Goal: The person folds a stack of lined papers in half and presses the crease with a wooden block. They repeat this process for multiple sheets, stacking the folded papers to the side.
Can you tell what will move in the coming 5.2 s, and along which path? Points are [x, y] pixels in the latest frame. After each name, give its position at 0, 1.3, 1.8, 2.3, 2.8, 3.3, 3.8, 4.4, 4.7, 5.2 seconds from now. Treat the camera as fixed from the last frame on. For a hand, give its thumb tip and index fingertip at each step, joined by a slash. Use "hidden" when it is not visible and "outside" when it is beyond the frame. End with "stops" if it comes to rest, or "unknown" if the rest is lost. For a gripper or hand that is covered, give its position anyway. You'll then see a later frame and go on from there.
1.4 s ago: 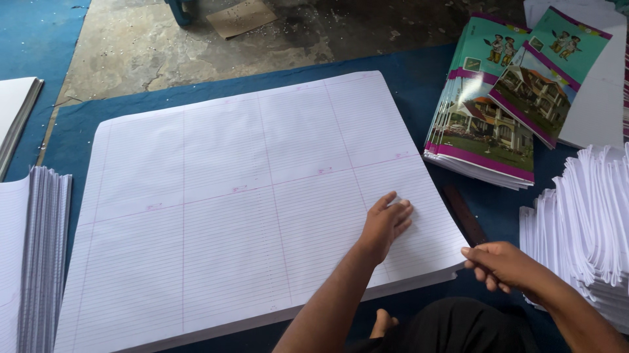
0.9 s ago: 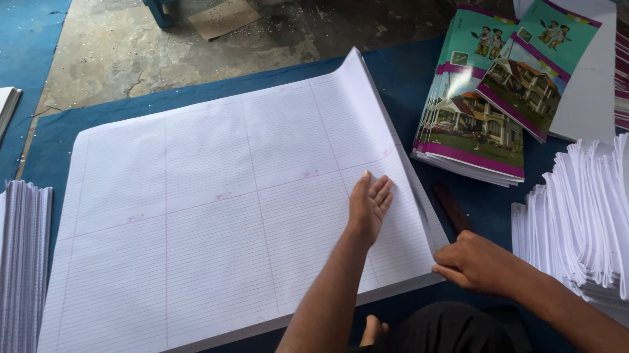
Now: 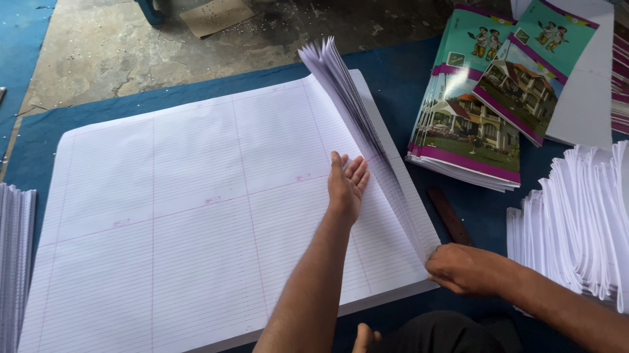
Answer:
left hand: [335, 156]/[346, 159] [378, 176]/[352, 139] [387, 162]/[371, 155] [387, 164]/[370, 155] [381, 165]/[370, 155] [380, 160]/[376, 157] [377, 163]/[379, 170] [373, 162]/[366, 150] [362, 159]/[343, 142] [382, 168]/[377, 158]
right hand: [430, 280]/[449, 281] [427, 278]/[445, 283] [427, 278]/[446, 283] [428, 279]/[447, 282] [428, 278]/[447, 282] [428, 278]/[444, 280] [430, 280]/[450, 283] [392, 163]/[395, 166] [405, 160]/[401, 171] [410, 172]/[408, 169]

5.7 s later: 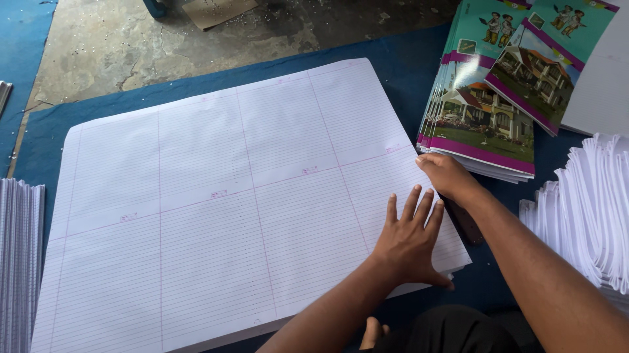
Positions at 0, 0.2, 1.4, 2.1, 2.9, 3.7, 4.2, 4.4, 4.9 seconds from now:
bunch of large lined paper sheets: [239, 194] [239, 194] [231, 197] [248, 199] [201, 212] [158, 224] stops
left hand: [446, 293]/[437, 204] [441, 286]/[434, 204] [365, 140]/[359, 154] [261, 171]/[260, 179] [129, 220]/[126, 224] [64, 241]/[60, 246] stops
right hand: [418, 160]/[420, 159] [418, 161]/[420, 160] [364, 162]/[377, 169] [310, 183]/[324, 154] [249, 219]/[268, 171] [211, 229]/[229, 178] [211, 227]/[229, 179] [209, 228]/[227, 179] [212, 202]/[225, 173]

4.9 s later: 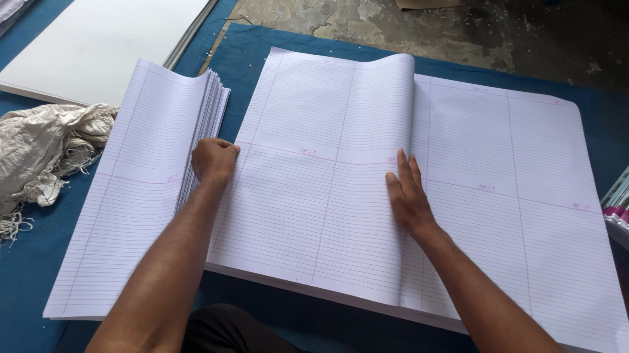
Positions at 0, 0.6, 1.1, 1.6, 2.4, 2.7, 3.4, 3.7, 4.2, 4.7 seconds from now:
dark brown wooden block: outside outside outside outside outside outside outside [586, 234] [441, 209] [450, 217]
left hand: [236, 149]/[234, 152] [241, 147]/[237, 137] [342, 200]/[323, 158] [342, 204]/[332, 158] [338, 205]/[339, 154] stops
right hand: [389, 175]/[404, 153] [382, 181]/[391, 160] [382, 183]/[389, 160] [452, 185]/[461, 170] [622, 277]/outside [616, 295]/outside outside [535, 223]/[527, 198] [403, 205]/[392, 182] [417, 217]/[406, 195]

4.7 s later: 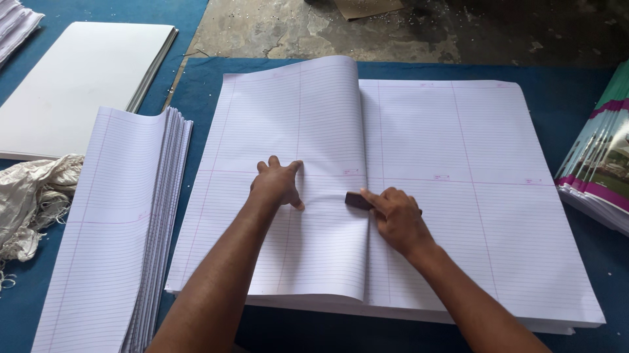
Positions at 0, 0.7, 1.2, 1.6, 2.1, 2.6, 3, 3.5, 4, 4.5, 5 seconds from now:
dark brown wooden block: [382, 206] [380, 133] [379, 99] [380, 86] [380, 94] [380, 118] [380, 151] [377, 187] [377, 218] [380, 241] [388, 274]
left hand: [303, 212]/[299, 163] [306, 209]/[298, 154] [305, 209]/[299, 153] [304, 209]/[298, 152] [304, 209]/[299, 154] [300, 207]/[307, 161] [300, 208]/[310, 171] [303, 229]/[308, 181] [307, 233]/[305, 180] [309, 226]/[299, 186] [310, 224]/[299, 185]
right hand: [375, 211]/[361, 192] [371, 140]/[367, 121] [371, 106]/[371, 87] [374, 91]/[377, 73] [372, 99]/[373, 80] [371, 125]/[370, 106] [370, 159]/[364, 137] [370, 191]/[360, 171] [367, 223]/[355, 205] [370, 245]/[355, 227] [380, 275]/[360, 259]

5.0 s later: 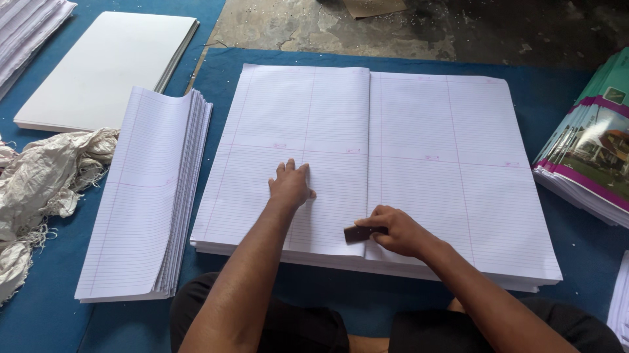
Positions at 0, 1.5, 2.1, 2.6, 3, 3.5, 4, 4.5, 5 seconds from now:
bunch of large lined paper sheets: [294, 155] hidden [297, 156] [302, 157] [332, 161] [365, 164] [345, 162] [342, 165] [335, 164]
dark brown wooden block: [378, 230] [464, 189] stops
right hand: [373, 238]/[357, 225] [449, 185]/[448, 179] [361, 167]/[381, 163] [368, 160]/[368, 167] [400, 158]/[400, 165] [428, 159]/[429, 164] [377, 163]/[380, 161] [370, 174]/[393, 145] [338, 178]/[364, 144]

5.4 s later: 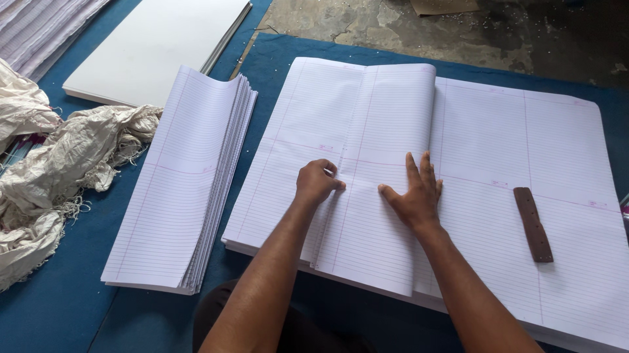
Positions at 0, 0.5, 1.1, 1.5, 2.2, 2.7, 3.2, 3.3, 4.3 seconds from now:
dark brown wooden block: [534, 225] [534, 225] [534, 225] [534, 225] [534, 225] [531, 222] [528, 220] [525, 215] [429, 201]
left hand: [345, 187]/[335, 173] [343, 186]/[334, 173] [341, 185]/[333, 176] [340, 183]/[334, 175] [336, 175]/[343, 160] [350, 185]/[346, 178] [361, 192]/[369, 156] [362, 194]/[370, 154] [364, 189]/[376, 150]
right hand: [380, 189]/[412, 156] [386, 182]/[412, 155] [401, 178]/[419, 155] [397, 180]/[417, 157] [393, 180]/[414, 157] [478, 187]/[502, 170] [516, 223]/[529, 220] [511, 216]/[523, 209] [421, 206]/[413, 186]

